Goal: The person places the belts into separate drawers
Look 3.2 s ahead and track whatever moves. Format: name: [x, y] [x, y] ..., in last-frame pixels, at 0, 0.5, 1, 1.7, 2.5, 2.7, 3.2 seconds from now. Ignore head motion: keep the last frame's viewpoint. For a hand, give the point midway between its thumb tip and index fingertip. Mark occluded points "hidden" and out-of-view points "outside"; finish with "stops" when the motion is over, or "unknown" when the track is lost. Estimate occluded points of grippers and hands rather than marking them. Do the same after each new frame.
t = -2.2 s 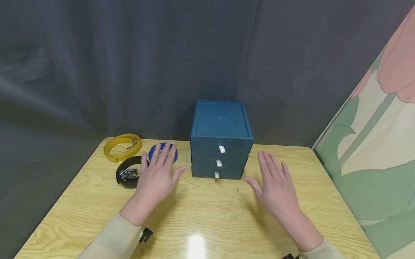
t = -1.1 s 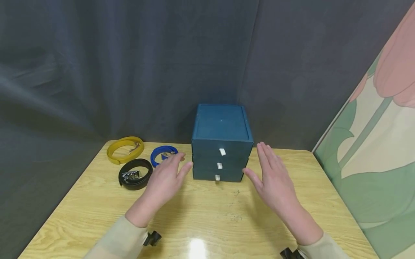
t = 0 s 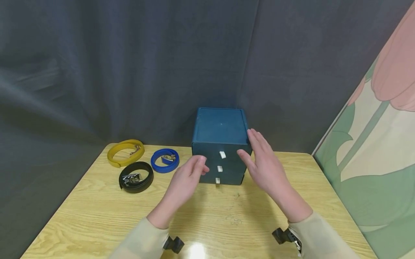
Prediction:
left hand: [210, 159] [222, 161] [229, 161] [234, 159] stops
right hand: [248, 141] [246, 132] unknown

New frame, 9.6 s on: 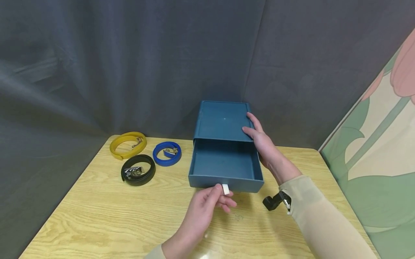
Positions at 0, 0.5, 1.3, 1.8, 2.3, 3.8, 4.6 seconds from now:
left hand: [232, 190] [225, 190] [213, 190] [202, 192] [192, 190] [161, 175] [153, 172]

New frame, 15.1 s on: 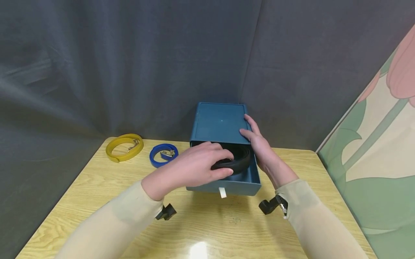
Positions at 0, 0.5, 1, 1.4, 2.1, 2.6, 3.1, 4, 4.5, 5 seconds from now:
left hand: [237, 168] [239, 169] [238, 171] [237, 173] [234, 176] [236, 174] [235, 171] [231, 158] [226, 163] [224, 170]

